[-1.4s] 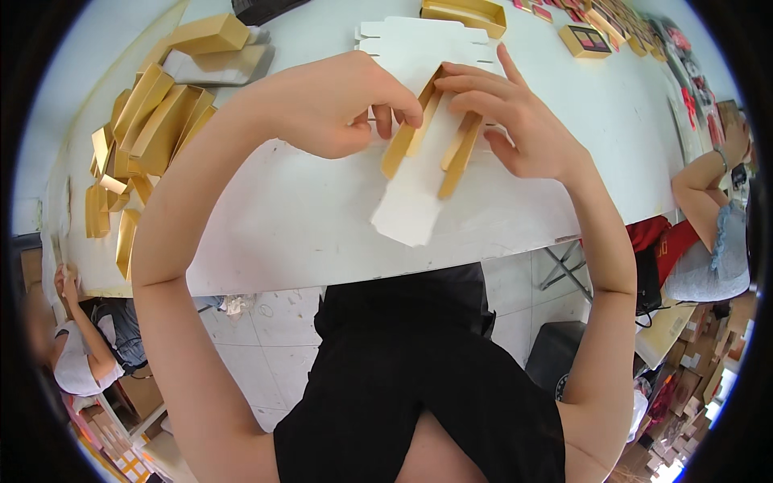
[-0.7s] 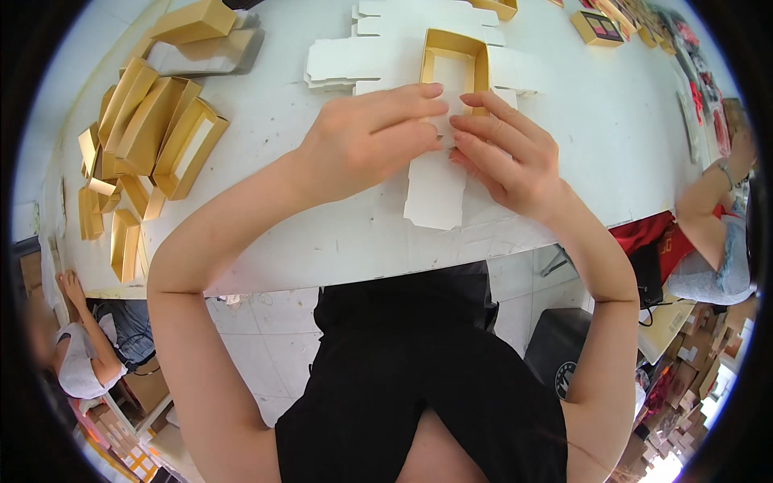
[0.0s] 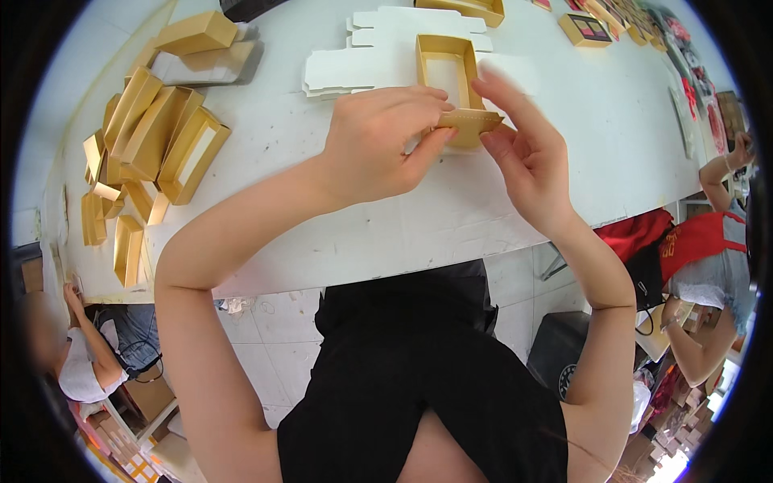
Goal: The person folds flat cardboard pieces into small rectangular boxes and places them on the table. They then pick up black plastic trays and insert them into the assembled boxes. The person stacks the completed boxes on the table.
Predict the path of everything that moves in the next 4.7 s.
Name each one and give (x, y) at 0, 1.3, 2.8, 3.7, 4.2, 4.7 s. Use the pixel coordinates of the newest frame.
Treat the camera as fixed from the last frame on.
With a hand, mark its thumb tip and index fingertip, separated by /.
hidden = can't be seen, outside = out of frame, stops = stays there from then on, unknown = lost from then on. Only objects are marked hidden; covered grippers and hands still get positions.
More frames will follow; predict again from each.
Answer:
gold cardboard box: (451, 85) (464, 88) (541, 31) stops
gold cardboard box: hidden hidden (418, 114) (427, 115) (444, 123) (425, 103)
left hand: (428, 126)/(441, 116) (407, 116)/(436, 35) (423, 167)/(402, 163) (464, 80)/(433, 79) (475, 92)/(446, 86) (439, 81)/(432, 77)
right hand: (484, 136)/(478, 103) (508, 132)/(512, 124) (449, 115)/(439, 112) (453, 136)/(464, 132) (454, 154)/(447, 140) (450, 118)/(435, 108)

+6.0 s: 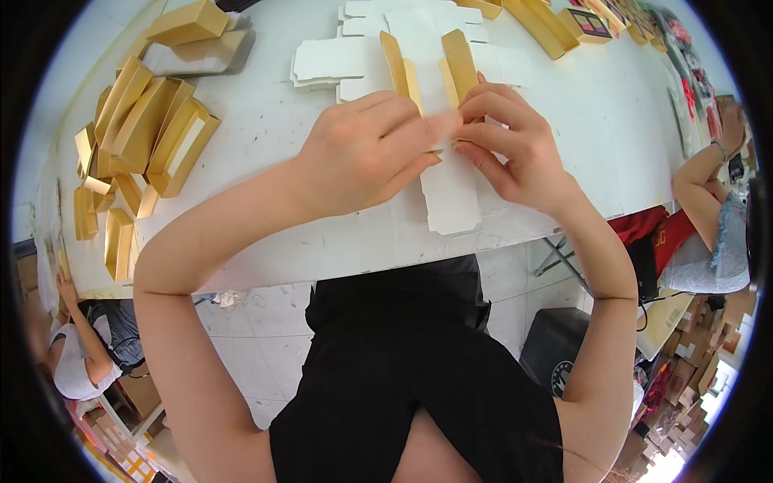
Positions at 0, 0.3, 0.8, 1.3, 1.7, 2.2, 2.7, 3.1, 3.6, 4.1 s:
gold cardboard box: (432, 103) (437, 98) (438, 82) (447, 90) (438, 97) (418, 124) (429, 119) (442, 79) (442, 75) (446, 69)
left hand: (425, 160)/(424, 140) (410, 149)/(431, 133) (447, 132)/(444, 114) (451, 54)/(459, 41) (425, 55)/(423, 49) (372, 107)/(392, 99) (362, 146)/(402, 126) (423, 146)/(434, 129) (432, 151)/(439, 126) (427, 66)/(439, 37)
right hand: (465, 150)/(459, 136) (469, 143)/(448, 131) (488, 139)/(462, 105) (444, 139)/(445, 128) (464, 140)/(469, 133) (485, 118)/(481, 104) (462, 169)/(461, 146) (466, 141)/(477, 133) (472, 139)/(467, 125) (465, 124)/(450, 97)

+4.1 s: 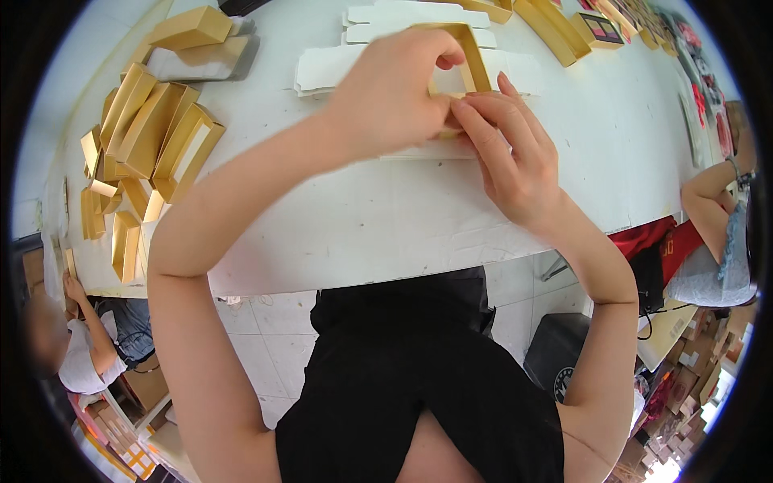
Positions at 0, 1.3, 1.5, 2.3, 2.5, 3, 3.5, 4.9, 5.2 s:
gold cardboard box: (552, 31) (552, 31) (552, 31) (536, 6) (525, 3) (530, 1) (530, 1) outside outside
gold cardboard box: (453, 75) (467, 76) (451, 105) (418, 64) stops
gold cardboard box: (486, 8) (486, 8) (486, 8) (486, 8) (486, 8) (486, 8) (486, 8) (496, 23) (517, 10)
stack of flat white cardboard blanks: (386, 48) (386, 48) (386, 48) (386, 48) (386, 48) (419, 91) (349, 178) stops
stack of black plastic trays: hidden hidden hidden hidden hidden hidden outside (389, 8) (443, 1)
left hand: (434, 72)/(446, 42) (417, 72)/(429, 7) (400, 51)/(427, 43) outside (404, 1)/outside (346, 71)/(327, 77) outside (373, 57)/(365, 44) (422, 16)/(409, 26)
right hand: (472, 132)/(456, 106) (501, 126)/(512, 54) (465, 158)/(482, 79) (545, 30)/outside (536, 22)/outside (490, 78)/(488, 63) (468, 57)/(475, 38) (523, 23)/(530, 23) (483, 30)/outside

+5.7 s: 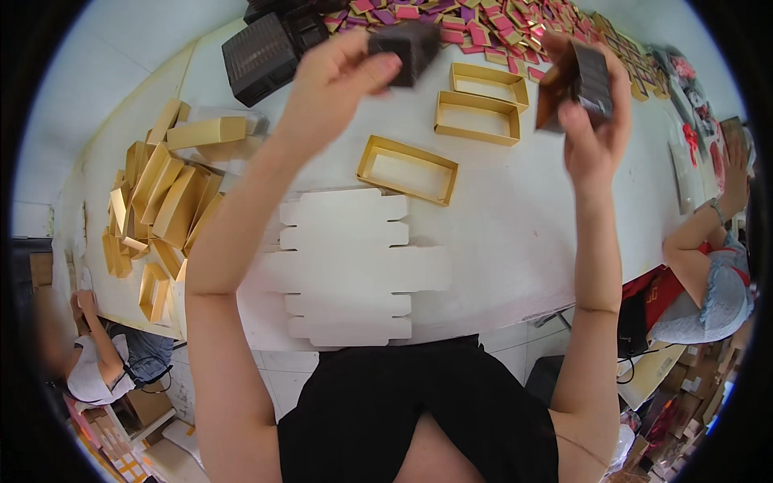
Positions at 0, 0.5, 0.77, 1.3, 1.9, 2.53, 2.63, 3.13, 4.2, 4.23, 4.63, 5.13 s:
gold cardboard box: (489, 85) (468, 87) (475, 91) stops
gold cardboard box: (477, 118) (477, 118) (477, 118) (477, 118) (477, 118) (477, 118) (477, 118) (477, 118) (476, 135) (476, 135) (477, 148) (472, 137)
stack of black plastic trays: (405, 51) (407, 32) (420, 29) (422, 32) (420, 32) (416, 32) (422, 20) (493, 59) (365, 55) (365, 55) (365, 55) (443, 47)
black plastic tray: (577, 88) (469, 78) (478, 83) (485, 83) (476, 80) (475, 80) (480, 81) hidden (484, 81) stops
left hand: (392, 62)/(398, 57) (452, 98)/(451, 62) (457, 110)/(448, 71) (450, 108)/(448, 68) (454, 106)/(444, 69) (448, 98)/(446, 62) (446, 73)/(445, 40) (442, 50)/(446, 20) (461, 153)/(456, 114) (460, 153)/(456, 113) (453, 130)/(445, 97) (434, 72)/(434, 69)
right hand: (527, 108)/(555, 39) (461, 102)/(458, 58) (471, 96)/(468, 51) (517, 95)/(495, 69) (504, 87)/(495, 66) (500, 102)/(493, 83) (511, 94)/(503, 75) (487, 99)/(512, 28) (471, 156)/(462, 103) (471, 154)/(463, 104) (468, 168)/(465, 115) (461, 135)/(513, 47)

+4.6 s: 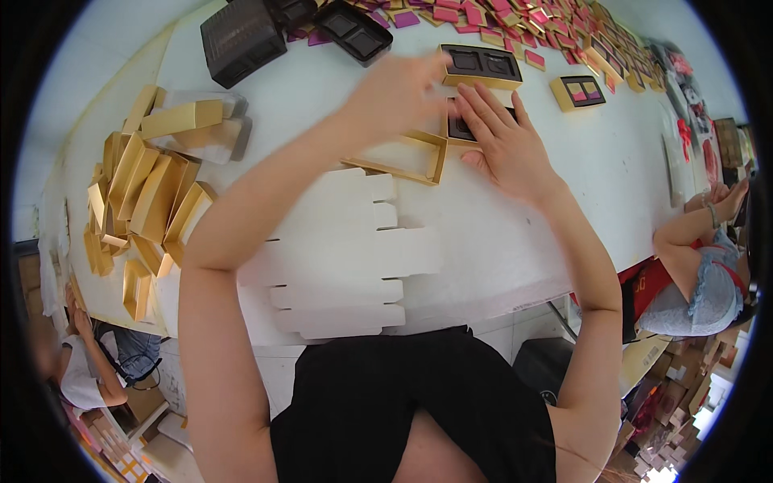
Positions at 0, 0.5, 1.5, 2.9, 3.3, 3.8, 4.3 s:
gold cardboard box: (399, 157) (399, 157) (399, 157) (398, 149) (396, 142) (396, 143) (433, 161)
gold cardboard box: (471, 132) (471, 121) (471, 121) (471, 121) (471, 121) (471, 121) (487, 118)
stack of black plastic trays: (354, 30) (442, 22) hidden (328, 45) stops
black plastic tray: (473, 123) (488, 112) stops
black plastic tray: hidden hidden (467, 75) (400, 139) (397, 134) (399, 136) (438, 156)
left hand: (446, 111)/(438, 77) (430, 50)/(429, 47) (335, 2)/outside (354, 157)/(375, 124) (347, 154)/(366, 128) (344, 153)/(366, 125) (398, 166)/(441, 105)
right hand: (460, 151)/(459, 96) (456, 118)/(519, 28) (430, 103)/(475, 22) (458, 158)/(425, 141) (456, 152)/(432, 130) (439, 173)/(432, 153) (506, 94)/(503, 62)

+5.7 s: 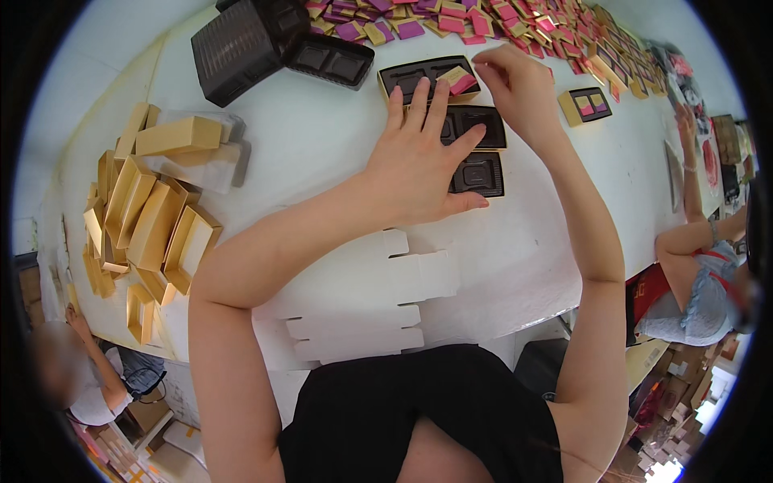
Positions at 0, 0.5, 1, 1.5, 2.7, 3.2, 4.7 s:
purple and gold packet: hidden (441, 26) (440, 23) (441, 69) hidden hidden (444, 73)
pink and gold packet: hidden hidden hidden hidden (512, 100) (472, 129) (485, 109)
left hand: (475, 199)/(480, 127) (482, 204)/(483, 127) (482, 204)/(477, 128) (483, 201)/(476, 128) (479, 188)/(447, 87) (484, 181)/(449, 86) (470, 187)/(487, 127)
right hand: (477, 71)/(474, 59) (450, 30)/(435, 16) (443, 27)/(427, 9) (445, 60)/(441, 49) (519, 119)/(507, 99) (516, 135)/(475, 124) (463, 23)/(457, 12)

